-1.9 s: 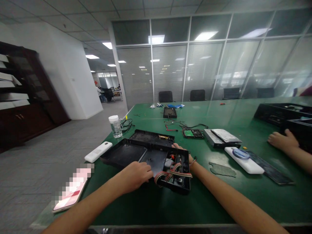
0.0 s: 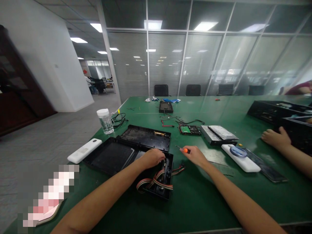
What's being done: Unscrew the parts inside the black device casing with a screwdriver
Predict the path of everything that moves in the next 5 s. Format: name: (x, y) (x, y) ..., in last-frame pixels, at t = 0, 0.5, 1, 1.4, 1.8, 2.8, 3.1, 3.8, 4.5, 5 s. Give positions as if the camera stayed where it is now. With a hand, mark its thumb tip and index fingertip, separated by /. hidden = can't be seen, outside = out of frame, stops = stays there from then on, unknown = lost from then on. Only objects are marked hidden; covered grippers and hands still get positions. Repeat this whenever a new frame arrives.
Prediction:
orange-handled screwdriver: (185, 150) (186, 148) (184, 146) (182, 140) (182, 152) (171, 153) (166, 150) (166, 150) (166, 150) (184, 121)
left hand: (164, 159)/(165, 160) (165, 159)/(165, 160) (164, 160)/(166, 161) (163, 160)/(166, 160) (163, 160)/(165, 160) (162, 160)/(165, 161) (162, 160)/(164, 161) (162, 160)/(164, 162) (162, 160)/(164, 161) (150, 157)/(152, 158)
right hand: (181, 151)/(183, 155) (182, 149)/(183, 151) (183, 150)/(184, 146) (193, 143)/(191, 141) (194, 143)/(191, 146) (175, 146)/(177, 146) (163, 142)/(168, 141) (166, 138)/(171, 139) (165, 139)/(170, 140) (195, 133)/(190, 133)

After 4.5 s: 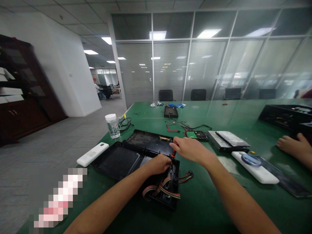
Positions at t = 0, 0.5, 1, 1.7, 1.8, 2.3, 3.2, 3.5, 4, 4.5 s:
black casing with ribbon cables: (139, 168) (139, 168) (139, 168) (147, 177) (147, 172) (146, 139) stops
black casing panel with small circuit strip: (151, 142) (151, 142) (151, 142) (150, 141) (151, 137) (142, 163) (138, 171) stops
orange-handled screwdriver: (173, 155) (191, 126) (186, 217) (186, 230) (184, 215) (184, 189) (184, 158) (183, 159) stops
left hand: (169, 166)/(170, 167) (156, 162)/(158, 163) (155, 152)/(156, 151) (153, 151)/(154, 148) (153, 148)/(154, 145) (141, 183)/(141, 181) (167, 169)/(164, 168) (168, 169)/(166, 166) (170, 162)/(170, 164) (170, 164)/(169, 166)
right hand: (172, 144)/(177, 146) (203, 139)/(197, 138) (184, 211)/(177, 201) (193, 222)/(189, 215) (190, 210)/(186, 204) (175, 159)/(172, 157) (180, 158)/(185, 164) (177, 159)/(183, 167) (177, 159)/(182, 167) (178, 162)/(179, 167)

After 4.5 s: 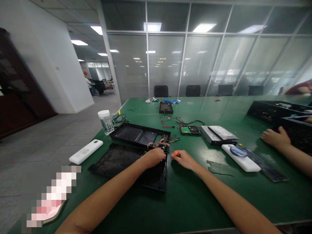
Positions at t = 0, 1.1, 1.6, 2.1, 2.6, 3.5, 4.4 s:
orange-handled screwdriver: (175, 153) (179, 139) (180, 149) (177, 153) (177, 154) (166, 148) (167, 147)
left hand: (165, 159)/(163, 160) (165, 162)/(162, 165) (163, 162)/(166, 162) (163, 160)/(170, 152) (163, 160)/(169, 154) (162, 160)/(164, 158) (163, 161)/(168, 154)
right hand: (172, 157)/(173, 161) (188, 145)/(186, 141) (190, 142)/(188, 146) (185, 146)/(185, 149) (184, 147)/(184, 150) (167, 145)/(168, 144) (169, 138)/(173, 143)

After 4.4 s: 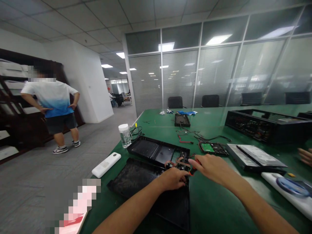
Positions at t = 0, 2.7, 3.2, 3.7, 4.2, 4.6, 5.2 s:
black casing with ribbon cables: (159, 153) (167, 167) (152, 195) (153, 184) (154, 183) (153, 183) (152, 181)
black casing panel with small circuit strip: (151, 190) hidden (162, 154) stops
orange-handled screwdriver: (191, 172) hidden (210, 176) (202, 178) (200, 183) (199, 182) (204, 175)
left hand: (185, 186)/(190, 179) (164, 185)/(168, 184) (157, 220)/(160, 224) (160, 194)/(160, 186) (160, 167)/(160, 170) (161, 168)/(161, 171) (183, 180)/(188, 178)

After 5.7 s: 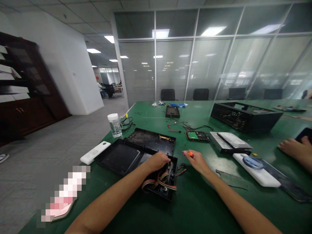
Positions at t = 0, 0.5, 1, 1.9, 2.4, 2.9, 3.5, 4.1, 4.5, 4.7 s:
black casing with ribbon cables: (139, 162) (139, 162) (139, 162) (139, 162) (139, 162) (139, 162) (139, 162) (139, 165) (147, 169) (154, 173)
orange-handled screwdriver: (190, 153) (187, 146) (183, 158) (173, 153) (173, 154) (172, 153) (196, 146) (172, 220) (183, 217) (191, 214)
left hand: (169, 162)/(171, 163) (168, 163)/(170, 164) (168, 163)/(171, 163) (167, 163)/(169, 164) (167, 163)/(170, 165) (167, 163)/(170, 165) (161, 159)/(164, 159) (156, 147)/(156, 145) (156, 155)/(157, 152) (155, 152)/(157, 149)
right hand: (185, 153)/(184, 157) (196, 151)/(194, 148) (191, 152)/(191, 155) (175, 145)/(177, 145) (175, 143)/(180, 145) (174, 145)/(178, 145) (201, 152)/(197, 149) (177, 219)/(171, 202) unknown

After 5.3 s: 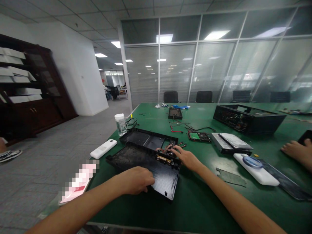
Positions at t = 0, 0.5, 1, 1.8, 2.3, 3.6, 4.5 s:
orange-handled screwdriver: (171, 152) (188, 156) (187, 157) (190, 154) (188, 146) (175, 158) (173, 158)
left hand: (147, 192)/(149, 189) (159, 170)/(163, 165) (161, 163)/(161, 166) (172, 168)/(170, 169) (170, 168)/(170, 172) (169, 169)/(171, 163) (169, 168)/(171, 163)
right hand: (180, 158)/(172, 151) (190, 157)/(185, 150) (187, 158)/(184, 154) (188, 155)/(188, 157) (192, 154)/(191, 150) (176, 151)/(181, 153) (172, 146)/(180, 150)

